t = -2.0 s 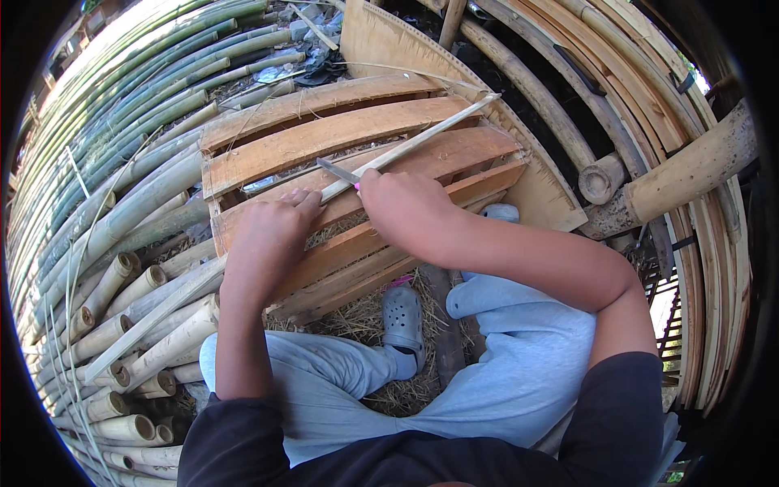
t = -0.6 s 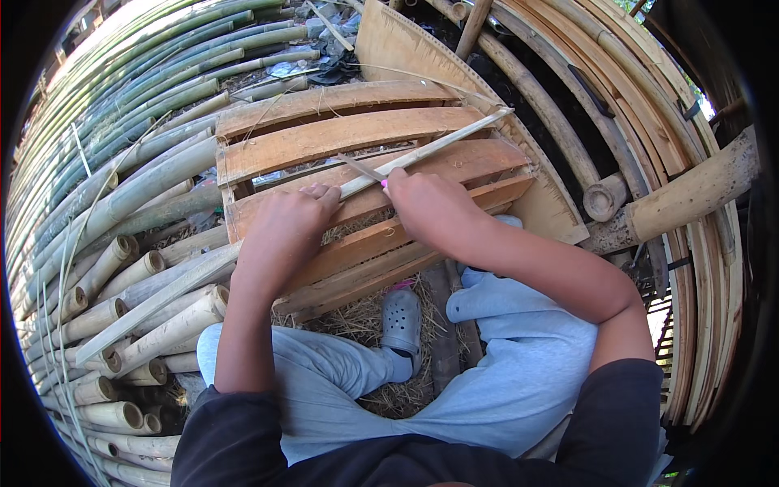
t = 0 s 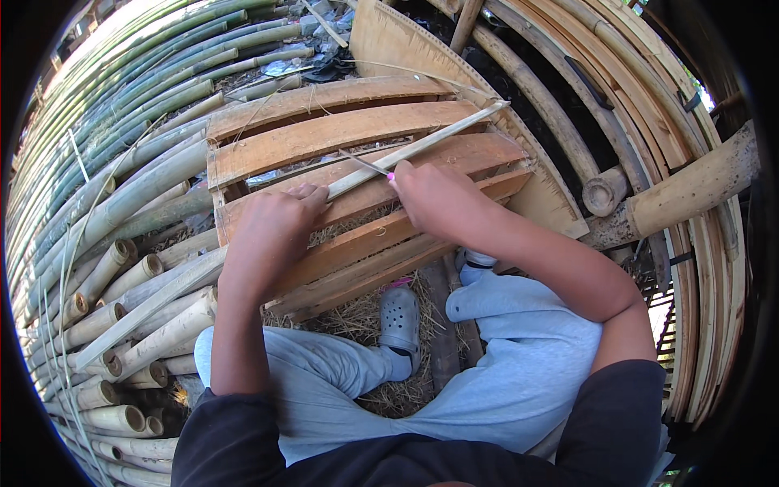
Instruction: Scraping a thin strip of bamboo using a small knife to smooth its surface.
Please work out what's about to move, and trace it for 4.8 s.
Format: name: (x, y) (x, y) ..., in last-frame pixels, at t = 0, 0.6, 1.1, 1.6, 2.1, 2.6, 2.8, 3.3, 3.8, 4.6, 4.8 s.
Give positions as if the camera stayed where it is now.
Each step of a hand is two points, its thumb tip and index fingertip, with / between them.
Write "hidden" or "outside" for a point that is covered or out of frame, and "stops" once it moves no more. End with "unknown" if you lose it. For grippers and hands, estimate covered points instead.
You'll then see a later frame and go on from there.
small knife with pink handle: (382, 172) (446, 140) (451, 138) (431, 150) (422, 161) (393, 175) (489, 128) (457, 130) (383, 164) (451, 143) (366, 184)
right hand: (413, 181)/(422, 182) (446, 153)/(454, 157) (453, 155)/(461, 159) (446, 163)/(458, 167) (445, 168)/(457, 172) (418, 177)/(432, 178) (490, 143)/(498, 146) (457, 147)/(463, 150) (415, 180)/(420, 179) (450, 163)/(456, 166) (383, 194)/(400, 196)

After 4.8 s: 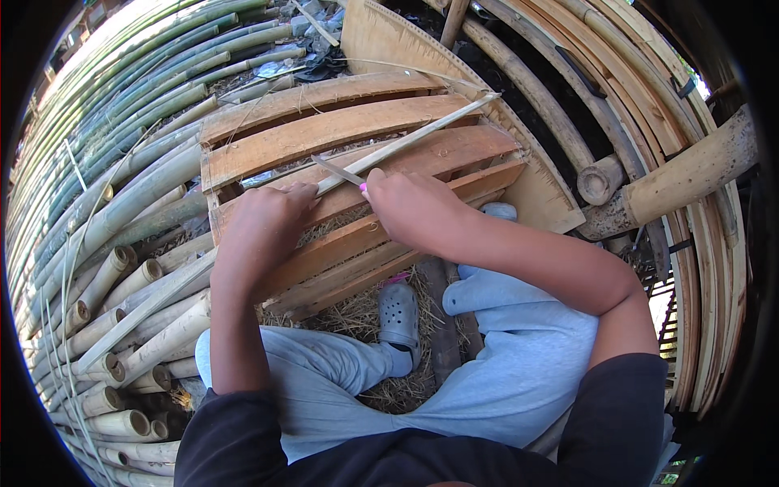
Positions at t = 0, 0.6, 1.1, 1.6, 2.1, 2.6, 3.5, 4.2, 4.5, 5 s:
thin bamboo strip: (319, 189) (321, 188) (318, 189) (316, 184) (326, 177) (338, 187) (340, 186) (344, 184) stops
small knife with pink handle: (357, 181) (404, 153) (423, 147) (432, 146) (416, 146) (433, 138) (389, 174) (418, 151) (429, 151) (429, 152)
left hand: (311, 207)/(311, 196) (315, 205)/(315, 195) (307, 207)/(313, 191) (301, 197)/(292, 188) (306, 190)/(296, 183) (316, 204)/(309, 199) (334, 203)/(315, 201) (341, 197)/(325, 195) (341, 199)/(319, 202) (341, 193)/(331, 188)
right hand: (374, 191)/(391, 192) (417, 169)/(430, 174) (430, 155)/(445, 165) (439, 151)/(453, 164) (422, 161)/(425, 139) (435, 148)/(443, 145) (403, 183)/(422, 186) (420, 171)/(434, 177) (434, 164)/(445, 171) (435, 164)/(448, 172)

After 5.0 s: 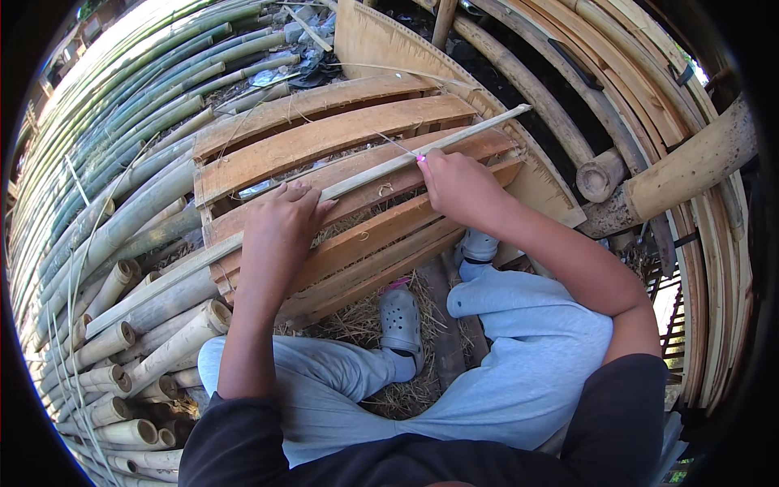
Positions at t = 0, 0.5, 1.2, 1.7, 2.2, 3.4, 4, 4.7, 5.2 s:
small knife with pink handle: (415, 156) (440, 144) (365, 187) (379, 169) (442, 140) (442, 129) (486, 124) (417, 140) (489, 116)
left hand: (326, 204)/(316, 199) (320, 208)/(307, 209) (322, 205)/(305, 211) (321, 205)/(303, 215) (326, 202)/(310, 209) (326, 196)/(305, 209) (323, 195)/(305, 208) (317, 200)/(301, 211) (328, 200)/(309, 212)
right hand: (422, 168)/(436, 175) (437, 162)/(452, 171) (380, 195)/(399, 201) (404, 177)/(417, 183) (434, 157)/(445, 159) (445, 139)/(458, 146) (481, 137)/(487, 145) (430, 162)/(437, 167) (483, 130)/(487, 138)

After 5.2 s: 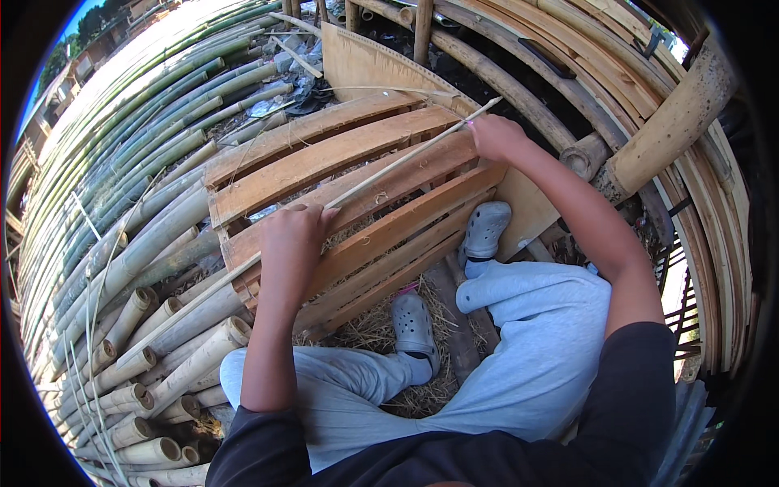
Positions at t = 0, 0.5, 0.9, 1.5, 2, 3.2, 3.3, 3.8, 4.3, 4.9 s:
small knife with pink handle: (467, 121) (459, 127) (466, 124) (414, 155) (469, 125) (439, 133) (434, 129) (395, 167) (441, 132) (395, 187)
right hand: (463, 134)/(469, 141) (457, 140)/(463, 145) (466, 129)/(475, 137) (436, 150)/(445, 155) (475, 130)/(482, 138) (441, 138)/(451, 147) (440, 131)/(451, 140) (415, 162)/(430, 169) (434, 142)/(448, 152) (419, 168)/(434, 173)

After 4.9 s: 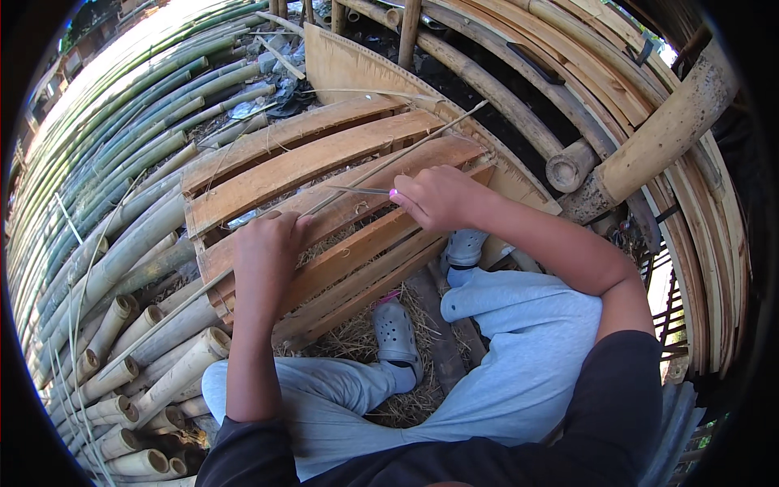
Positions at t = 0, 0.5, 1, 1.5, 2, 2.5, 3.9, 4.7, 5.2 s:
small knife with pink handle: (385, 192) (406, 158) (421, 138) (465, 119) (431, 137) (394, 156) (380, 172) (443, 125) (432, 139)
right hand: (410, 173)/(426, 179) (419, 162)/(431, 164) (440, 148)/(449, 148) (469, 134)/(471, 136) (431, 150)/(438, 156) (409, 166)/(421, 169) (406, 172)/(417, 175) (447, 136)/(455, 143) (449, 142)/(456, 149)

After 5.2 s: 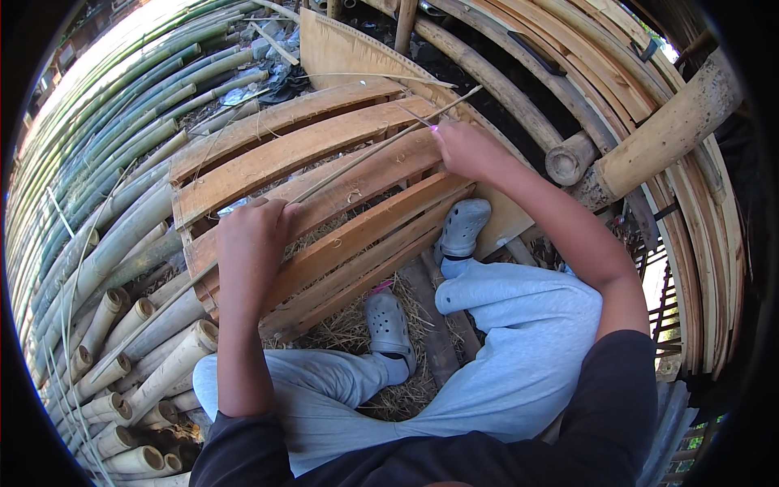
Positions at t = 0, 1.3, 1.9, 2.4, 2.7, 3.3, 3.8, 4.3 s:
small knife with pink handle: (430, 125) (378, 149) (380, 160) (392, 156) (447, 131) (384, 156) (383, 159) (388, 161)
left hand: (294, 206)/(279, 218) (288, 231)/(274, 227) (300, 221)/(285, 222) (306, 217)/(285, 224) (308, 215)/(286, 221) (308, 220)/(286, 226) stops
right hand: (448, 130)/(454, 136) (391, 157)/(400, 153) (392, 167)/(412, 168) (410, 159)/(426, 157) (452, 141)/(460, 145) (391, 171)/(403, 177) (391, 176)/(403, 179) (398, 173)/(416, 179)

